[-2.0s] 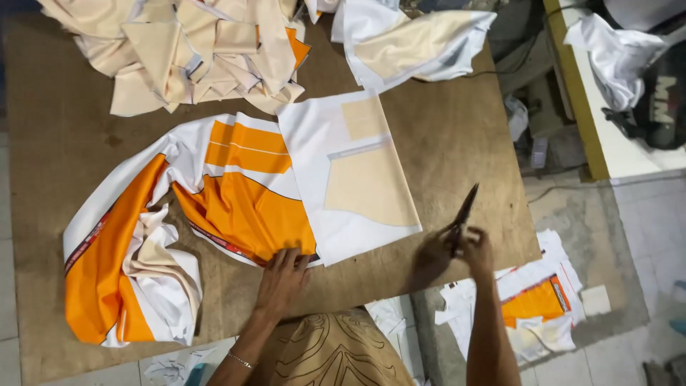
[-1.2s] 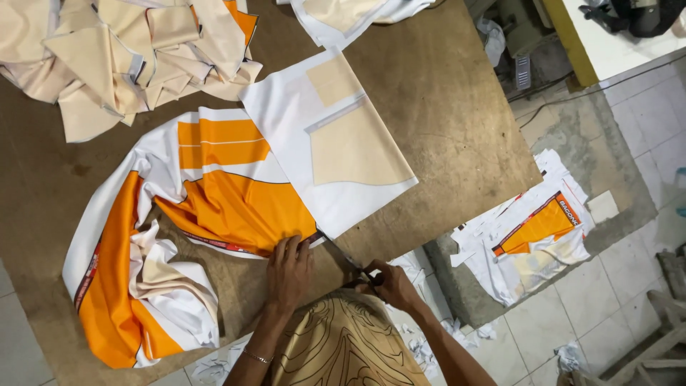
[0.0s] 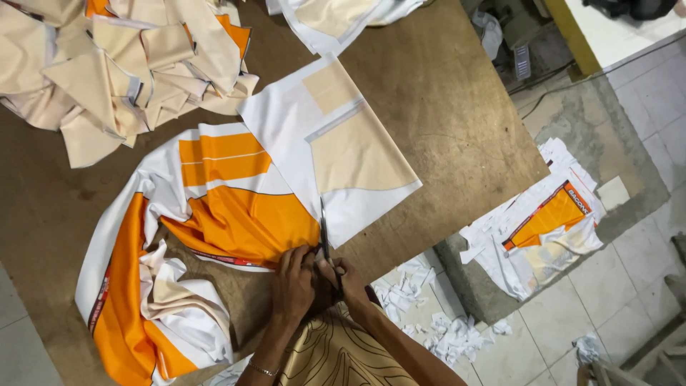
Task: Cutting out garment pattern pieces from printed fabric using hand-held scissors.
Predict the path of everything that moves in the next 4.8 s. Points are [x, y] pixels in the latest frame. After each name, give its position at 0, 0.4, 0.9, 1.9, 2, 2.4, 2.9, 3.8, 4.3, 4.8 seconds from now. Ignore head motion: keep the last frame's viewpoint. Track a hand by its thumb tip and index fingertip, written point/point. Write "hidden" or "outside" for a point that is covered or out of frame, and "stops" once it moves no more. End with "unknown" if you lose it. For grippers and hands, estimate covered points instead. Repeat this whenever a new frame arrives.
black-handled scissors: [326, 244] [324, 227] [322, 209] [336, 174] [337, 174] [349, 180] [395, 184] [436, 184] [461, 164] [401, 100]
orange and white printed fabric sheet: [223, 207] [223, 207] [224, 205] [221, 207] [219, 206] [221, 208] [223, 208] [233, 218] stops
left hand: [307, 269]/[313, 253] [302, 270]/[309, 263] [309, 268]/[311, 256] [310, 269]/[313, 256] [311, 269]/[314, 255] [326, 239]/[304, 219] [298, 195]/[268, 184] [293, 182]/[276, 175] [398, 192]/[378, 180] [426, 173]/[400, 167]
right hand: [319, 260]/[325, 270] [318, 237]/[323, 255] [316, 215]/[329, 232] [340, 172]/[343, 188] [338, 174]/[345, 187] [354, 185]/[354, 198] [414, 207]/[411, 186] [438, 209]/[441, 193] [477, 176]/[474, 167] [424, 103]/[415, 99]

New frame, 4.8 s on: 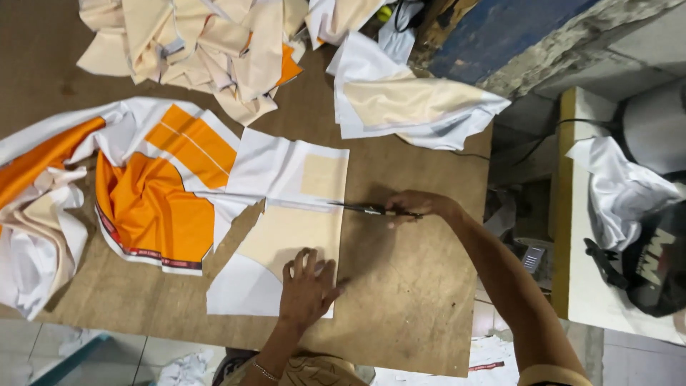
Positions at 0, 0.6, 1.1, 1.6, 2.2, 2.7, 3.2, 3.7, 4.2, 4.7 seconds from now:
black-handled scissors: [373, 210] [362, 209] [340, 207] [313, 208] [310, 206] [380, 228] [380, 299] [340, 349] [345, 351] [328, 344]
orange and white printed fabric sheet: [155, 193] [155, 193] [155, 193] [155, 193] [155, 193] [155, 193] [155, 193] [155, 193] [130, 151] [137, 142]
folded beige and white fabric panel: hidden hidden hidden hidden hidden [301, 265] [293, 275] [272, 253] [276, 290] [273, 241]
left hand: [343, 287]/[330, 264] [347, 284]/[332, 263] [343, 283]/[330, 266] [340, 284]/[324, 267] [341, 286]/[323, 268] [297, 266]/[305, 245] [296, 284]/[300, 264] [275, 274]/[275, 249] [201, 138]/[178, 131] [267, 235]/[273, 203]
right hand: [386, 227]/[387, 218] [373, 226]/[379, 217] [348, 224]/[358, 215] [323, 225]/[333, 218] [320, 223]/[330, 213] [380, 246]/[382, 235] [365, 316]/[373, 312] [320, 364]/[331, 360] [326, 367]/[336, 366] [307, 366]/[325, 364]

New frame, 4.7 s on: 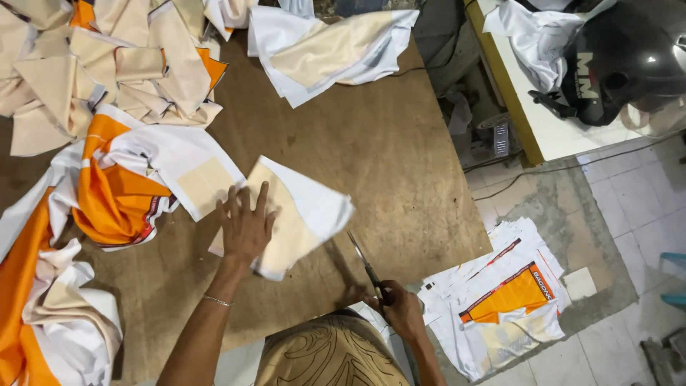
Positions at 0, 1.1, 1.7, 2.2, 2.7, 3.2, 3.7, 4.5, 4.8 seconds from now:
black-handled scissors: [371, 273] [382, 275] [349, 271] [345, 269] [328, 260] [313, 246] [307, 218] [301, 194] [297, 189]
left hand: [273, 213]/[264, 183] [309, 222]/[306, 201] [294, 233]/[279, 206] [292, 235]/[278, 207] [293, 236]/[277, 208] [293, 235]/[277, 207] [294, 235]/[271, 205] stops
right hand: [364, 297]/[377, 291] [377, 296]/[387, 284] [350, 304]/[363, 279] [349, 296]/[359, 285] [320, 285]/[340, 280] [300, 268]/[320, 267] [312, 239]/[321, 234] [302, 219]/[315, 212] [297, 217]/[309, 204]

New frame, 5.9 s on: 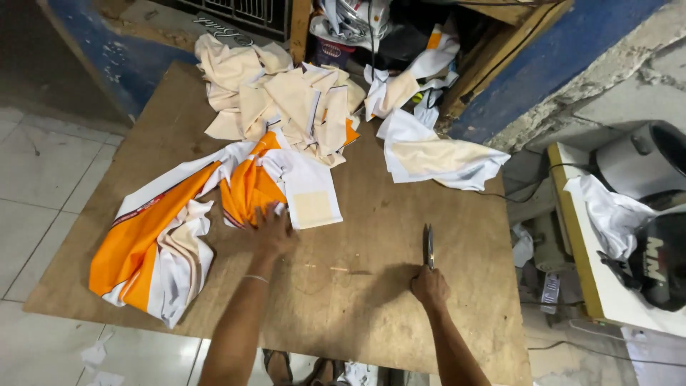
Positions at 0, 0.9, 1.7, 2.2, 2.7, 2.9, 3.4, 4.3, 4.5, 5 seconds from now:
black-handled scissors: [430, 255] [445, 267] [445, 267] [445, 267] [445, 267] [445, 267] [455, 267] [486, 293] [485, 299] [398, 350]
orange and white printed fabric sheet: [230, 195] [294, 264] [311, 249] [322, 240] [309, 235] [297, 225] [291, 220] [307, 232] stops
left hand: [294, 232]/[286, 207] [185, 255]/[182, 246] unknown
right hand: [417, 278]/[422, 274] [399, 244]/[407, 235] unknown

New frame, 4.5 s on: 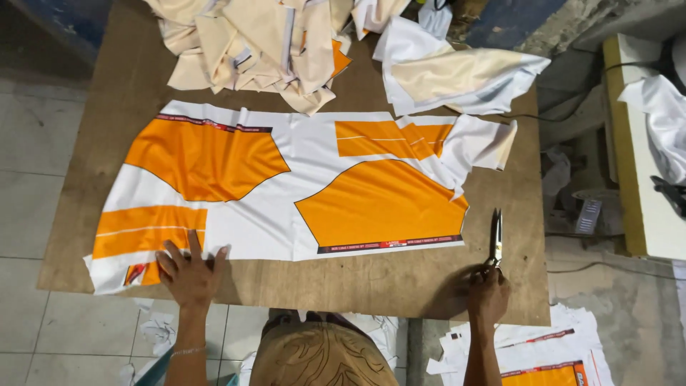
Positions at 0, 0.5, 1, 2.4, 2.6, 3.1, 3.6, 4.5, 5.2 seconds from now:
black-handled scissors: [497, 249] [398, 308] [259, 305] [279, 180] [283, 161] [371, 200] [434, 272] [471, 209] [476, 211]
orange and white printed fabric sheet: [292, 191] [288, 193] [276, 201] [289, 194] [360, 186] [360, 186] [319, 198] [365, 153] [353, 182]
orange and white fabric section: hidden hidden hidden hidden [187, 225] [175, 140] [196, 27] stops
left hand: [225, 253]/[188, 229] [244, 251]/[232, 217] [238, 265]/[221, 231] [246, 287]/[229, 250] [225, 281]/[232, 260] [141, 109]/[119, 85] [256, 260]/[256, 213] [367, 124]/[349, 92] [296, 265]/[286, 223]
right hand: [481, 276]/[487, 266] [405, 346]/[409, 324] [262, 315]/[272, 321] [292, 169]/[285, 194] [290, 150]/[284, 174] [357, 207]/[367, 227] [410, 283]/[434, 284] [459, 236]/[465, 223] [383, 289]/[385, 283]

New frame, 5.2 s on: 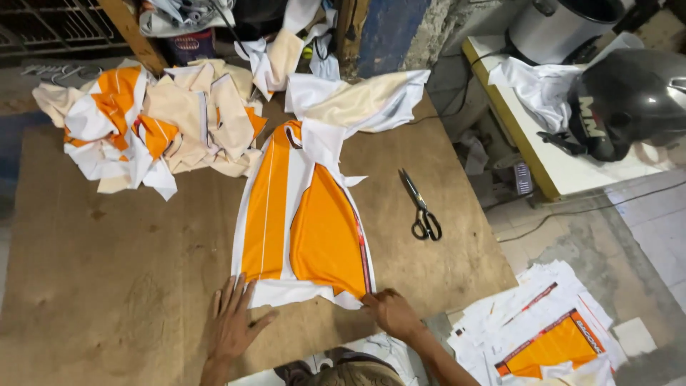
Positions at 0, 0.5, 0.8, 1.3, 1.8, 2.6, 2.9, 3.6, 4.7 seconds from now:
black-handled scissors: [421, 208] [421, 208] [421, 208] [421, 208] [421, 208] [421, 208] [421, 208] [421, 208] [390, 300]
orange and white printed fabric sheet: [303, 220] [294, 263] [300, 255] [287, 239] [281, 239] [281, 230] [278, 233] [277, 229] [274, 237]
left hand: [274, 316]/[253, 279] [225, 340]/[227, 338] [264, 251]/[266, 234] [224, 265]/[212, 259] [213, 271]/[208, 266] [211, 247]/[203, 236] [259, 198]/[261, 183] [255, 216]/[252, 215] [234, 286]/[231, 275]
right hand: [362, 308]/[362, 301] [368, 300]/[366, 301] [348, 245]/[343, 238] [350, 218]/[357, 215] [338, 195]/[338, 192] [326, 177]/[327, 170] [327, 229]/[329, 219] [325, 178]/[329, 180] [392, 322]/[390, 312]

